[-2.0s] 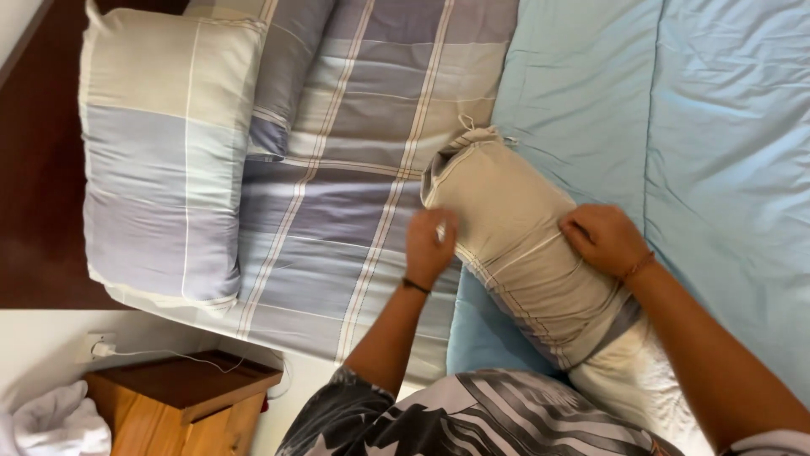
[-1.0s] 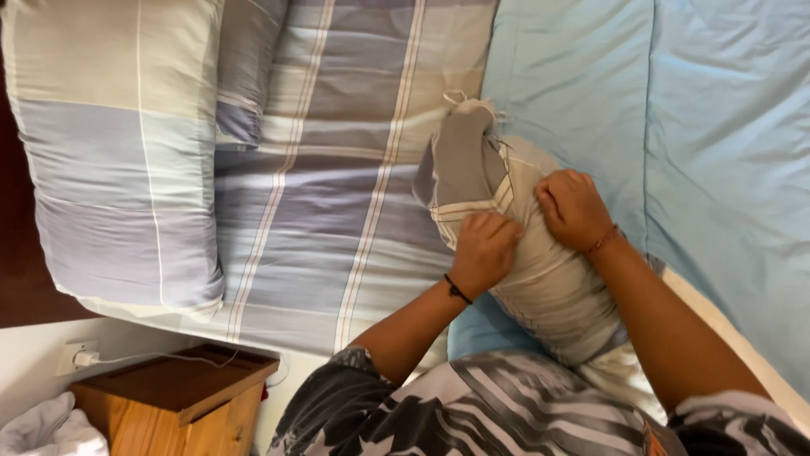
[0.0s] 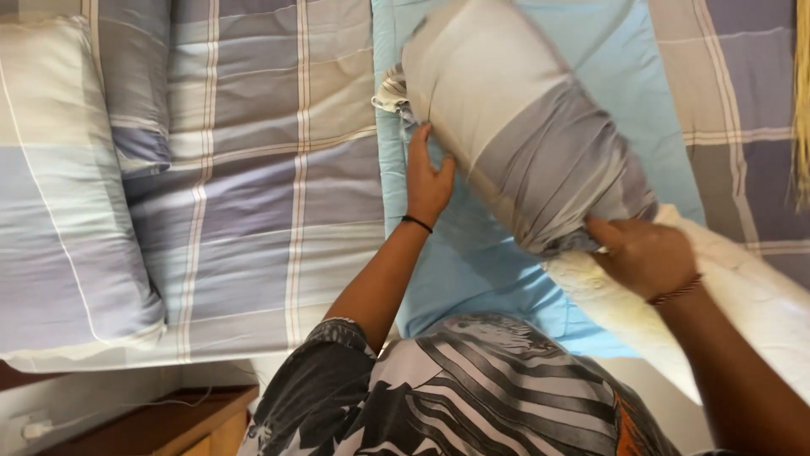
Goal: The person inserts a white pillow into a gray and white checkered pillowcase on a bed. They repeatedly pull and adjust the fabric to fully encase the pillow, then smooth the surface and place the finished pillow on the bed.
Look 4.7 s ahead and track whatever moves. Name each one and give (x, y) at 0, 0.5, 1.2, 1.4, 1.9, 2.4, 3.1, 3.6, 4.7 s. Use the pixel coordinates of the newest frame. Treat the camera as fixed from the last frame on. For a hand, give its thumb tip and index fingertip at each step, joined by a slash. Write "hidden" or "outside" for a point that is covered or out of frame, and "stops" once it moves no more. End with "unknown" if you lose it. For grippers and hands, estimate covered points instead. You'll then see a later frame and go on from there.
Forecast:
gray checkered pillowcase: (521, 133) (488, 162) (475, 172) (478, 180) (474, 180) (481, 180) (484, 170) (483, 177) (514, 200)
white bolster pillow: (626, 298) (581, 292) (572, 290) (587, 285) (585, 285) (586, 283) (587, 285) (584, 295) (690, 281)
left hand: (453, 157)/(431, 120) (441, 147)/(428, 131) (455, 198)/(455, 197) (456, 201)/(455, 199) (459, 202)/(459, 200) (457, 199)/(457, 194) (463, 118)/(462, 95) (454, 123)/(446, 99) (479, 143)/(472, 120)
right hand: (581, 249)/(591, 227) (507, 235)/(497, 185) (500, 237)/(489, 205) (495, 139)/(487, 138) (476, 126)/(474, 127) (517, 154)/(512, 147) (547, 181)/(543, 172) (542, 211)/(548, 212) (613, 322)/(621, 308)

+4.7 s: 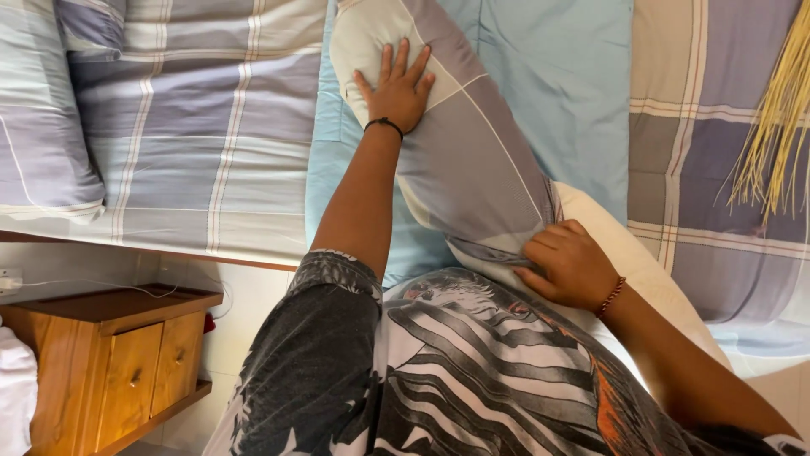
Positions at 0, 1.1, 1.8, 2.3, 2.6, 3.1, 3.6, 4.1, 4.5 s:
gray checkered pillowcase: (453, 139) (471, 95) (435, 110) (422, 106) (413, 92) (432, 109) (443, 110) (450, 119) (434, 128)
white bolster pillow: (601, 241) (594, 229) (574, 213) (576, 167) (567, 158) (568, 188) (572, 194) (577, 207) (575, 205)
left hand: (431, 74)/(428, 48) (425, 154)/(434, 147) (424, 111)/(400, 82) (366, 77)/(366, 78) (406, 101)/(397, 91) (413, 121)/(413, 113) (390, 125)/(390, 100) (377, 122)/(377, 120) (362, 136)/(360, 129)
right hand: (521, 270)/(532, 259) (599, 185)/(599, 156) (440, 95)/(434, 40) (426, 137)/(423, 87) (433, 138)/(429, 96) (409, 51)/(406, 44) (464, 93)/(477, 91) (469, 84)/(483, 88) (458, 80)/(452, 63)

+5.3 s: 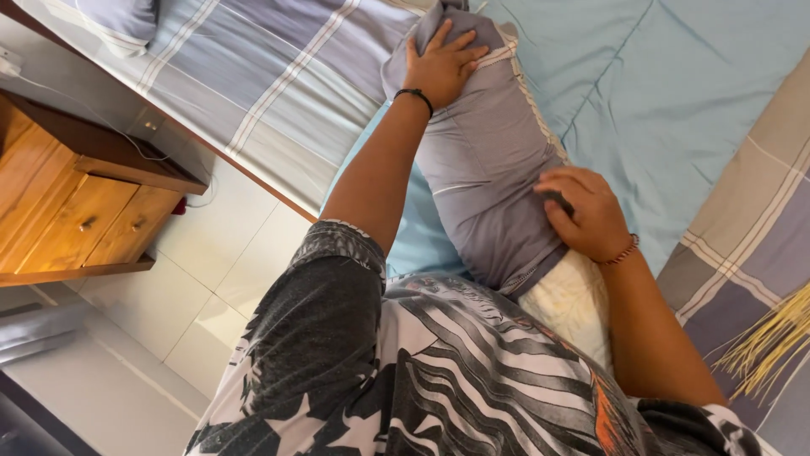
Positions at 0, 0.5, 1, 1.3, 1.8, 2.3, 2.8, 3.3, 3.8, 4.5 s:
gray checkered pillowcase: (487, 158) (484, 158) (486, 166) (478, 160) (484, 143) (473, 160) (462, 155) (479, 149) (448, 148) (463, 138)
white bolster pillow: (570, 301) (579, 330) (585, 312) (574, 307) (567, 297) (571, 296) (548, 293) (551, 294) (529, 301) (531, 288)
left hand: (475, 63)/(485, 50) (463, 62)/(475, 51) (467, 69)/(477, 56) (466, 65)/(478, 51) (439, 129)/(436, 113) (426, 151)/(426, 149) (424, 152)/(424, 151) (411, 155)/(407, 142) (415, 71)/(417, 44) (437, 98)/(435, 101)
right hand: (548, 197)/(542, 181) (544, 257)/(548, 257) (525, 166)/(518, 142) (521, 153)/(520, 157) (527, 167)/(525, 169) (503, 131)/(502, 127) (488, 142)/(491, 139) (522, 154)/(544, 139) (418, 196)/(439, 191) (401, 187)/(424, 145)

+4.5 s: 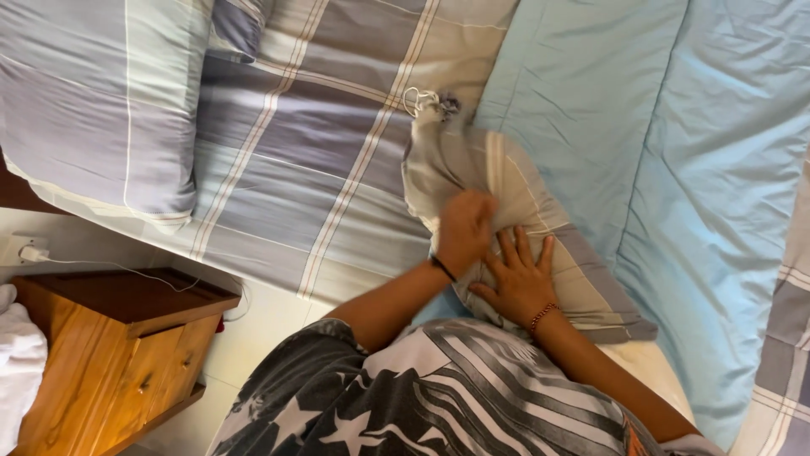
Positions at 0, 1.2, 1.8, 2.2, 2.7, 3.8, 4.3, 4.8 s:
gray checkered pillowcase: (519, 228) (512, 231) (519, 243) (512, 236) (498, 231) (498, 236) (518, 260) (570, 248)
white bolster pillow: (639, 365) (599, 359) (596, 384) (589, 377) (587, 378) (581, 377) (620, 412) (767, 404)
left hand: (487, 202)/(485, 203) (477, 203)/(476, 200) (494, 224)/(494, 221) (482, 167)/(495, 151) (508, 147)/(511, 139) (500, 146)/(505, 138) (476, 157)/(486, 144) (499, 176)/(490, 141)
right hand: (470, 283)/(481, 239) (524, 151)/(521, 155) (556, 234)/(560, 237) (555, 206)/(563, 184) (545, 266)/(547, 268) (539, 248)/(546, 238) (619, 318)/(611, 315) (629, 350)/(650, 327)

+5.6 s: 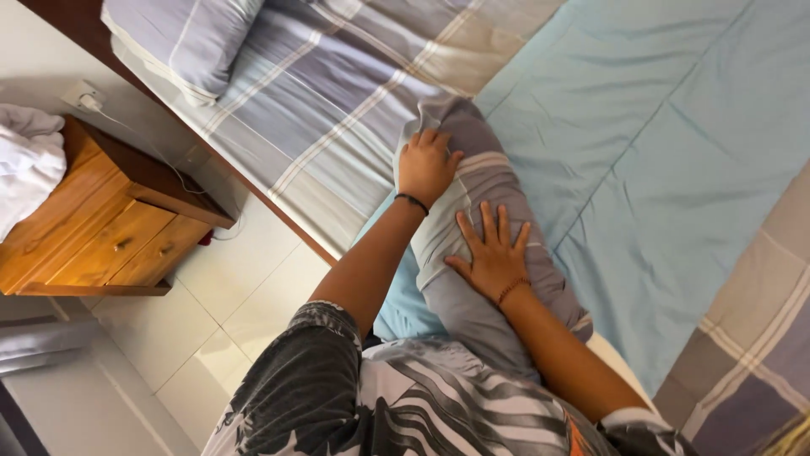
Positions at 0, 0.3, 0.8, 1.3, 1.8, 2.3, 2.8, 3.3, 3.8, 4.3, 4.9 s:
gray checkered pillowcase: (487, 234) (486, 236) (486, 252) (492, 256) (499, 245) (511, 252) (502, 253) (500, 263) (503, 260) (500, 255) (506, 262)
white bolster pillow: (605, 361) (609, 361) (577, 404) (580, 403) (609, 369) (572, 413) (570, 413) (590, 429) (601, 414) (593, 416) (597, 424)
left hand: (461, 153)/(453, 136) (457, 148)/(456, 149) (472, 209)/(474, 206) (477, 213)/(479, 211) (443, 184)/(454, 171) (442, 167)/(443, 166) (432, 242)/(440, 239) (452, 266)/(442, 249) (453, 266)/(445, 248) (451, 264)/(447, 245) (475, 227)/(469, 206)
right hand: (445, 257)/(461, 210) (445, 261)/(461, 213) (514, 203)/(507, 201) (526, 200)/(523, 200) (463, 272)/(477, 216) (495, 271)/(517, 221) (497, 266)/(517, 223) (531, 221)/(526, 198) (521, 195)/(516, 188) (531, 236)/(529, 237) (535, 202)/(534, 199)

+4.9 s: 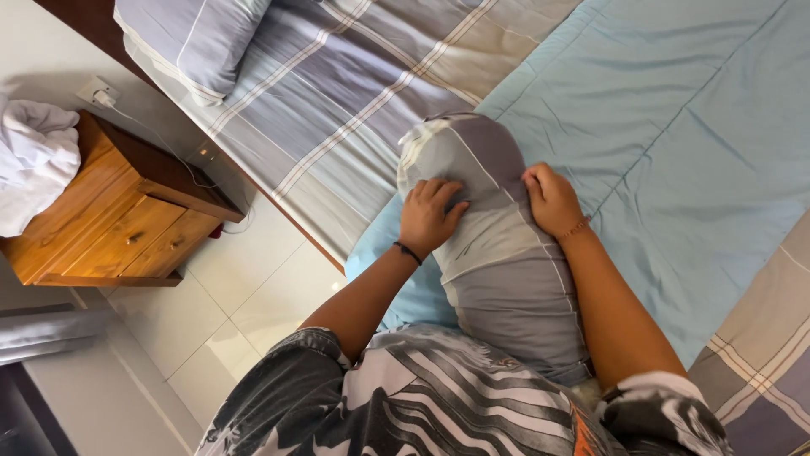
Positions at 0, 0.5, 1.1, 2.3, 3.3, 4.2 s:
gray checkered pillowcase: (496, 241) (491, 241) (495, 249) (543, 226) (515, 226) (527, 226)
white bolster pillow: (586, 395) (583, 391) (581, 403) (611, 383) (608, 346) (594, 359)
left hand: (465, 205)/(459, 185) (488, 222)/(481, 219) (493, 157)/(494, 145) (485, 164)/(481, 150) (500, 220)/(502, 213) (513, 213)/(508, 210)
right hand: (525, 181)/(524, 178) (518, 204)/(516, 204) (523, 185)/(521, 186) (587, 293)/(607, 278) (516, 261)/(522, 235) (585, 206)/(588, 193)

